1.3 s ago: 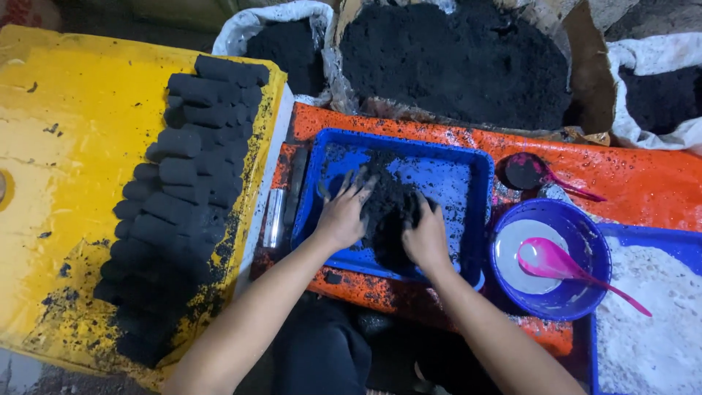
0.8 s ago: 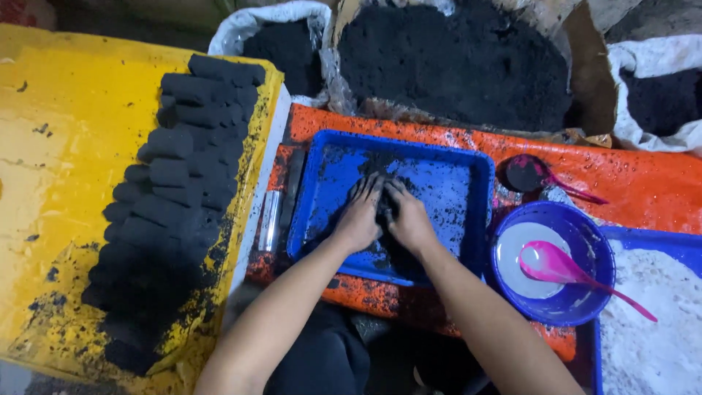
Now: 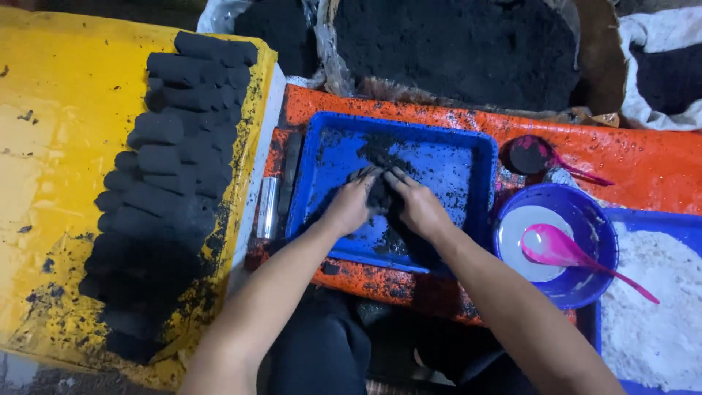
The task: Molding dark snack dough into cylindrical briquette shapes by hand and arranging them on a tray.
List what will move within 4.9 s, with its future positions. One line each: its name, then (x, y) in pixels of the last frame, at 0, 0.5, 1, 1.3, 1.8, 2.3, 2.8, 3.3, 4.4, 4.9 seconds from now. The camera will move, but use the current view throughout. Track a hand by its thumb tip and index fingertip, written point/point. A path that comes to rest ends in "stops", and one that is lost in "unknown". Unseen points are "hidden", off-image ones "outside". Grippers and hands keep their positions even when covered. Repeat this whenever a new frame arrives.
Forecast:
lump of black dough: (382, 197) (385, 188) (378, 195) (379, 196) (378, 183) (382, 205) (384, 189) (381, 191) (380, 201) (375, 180)
left hand: (379, 213)/(379, 175) (367, 180)/(376, 169) (359, 188)/(363, 179) (359, 205)/(365, 175) (381, 222)/(359, 157) (362, 203)/(376, 180) (360, 186)/(376, 174) (360, 183)/(361, 177) (362, 199)/(376, 181) (390, 204)/(364, 149)
right hand: (403, 210)/(383, 175) (403, 202)/(391, 171) (397, 208)/(397, 182) (401, 210)/(386, 169) (362, 185)/(391, 143) (388, 224)/(384, 178) (398, 202)/(393, 169) (404, 202)/(397, 180) (399, 211)/(390, 189) (373, 164)/(382, 142)

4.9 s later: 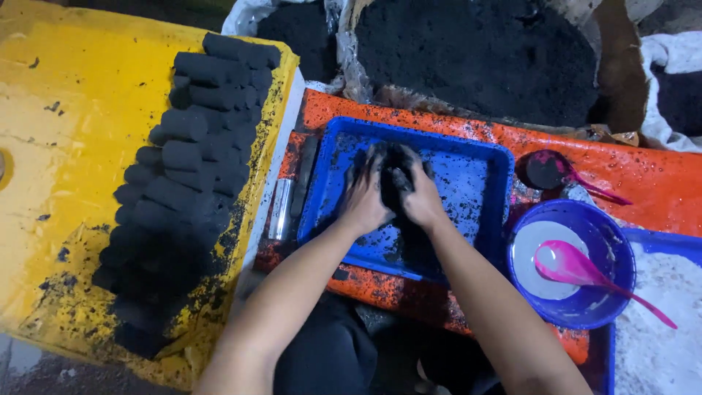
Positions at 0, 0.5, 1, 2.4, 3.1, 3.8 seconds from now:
lump of black dough: (392, 183) (392, 209) (398, 192) (390, 198) stops
left hand: (406, 208)/(382, 151) (387, 240)/(389, 188) (382, 194)/(393, 180) (368, 192)/(371, 188) (371, 181)/(374, 175) (370, 193)/(379, 176)
right hand: (391, 167)/(400, 145) (391, 220)/(394, 186) (407, 208)/(405, 171) (405, 218)/(408, 200) (408, 213)/(396, 168) (413, 220)/(396, 184)

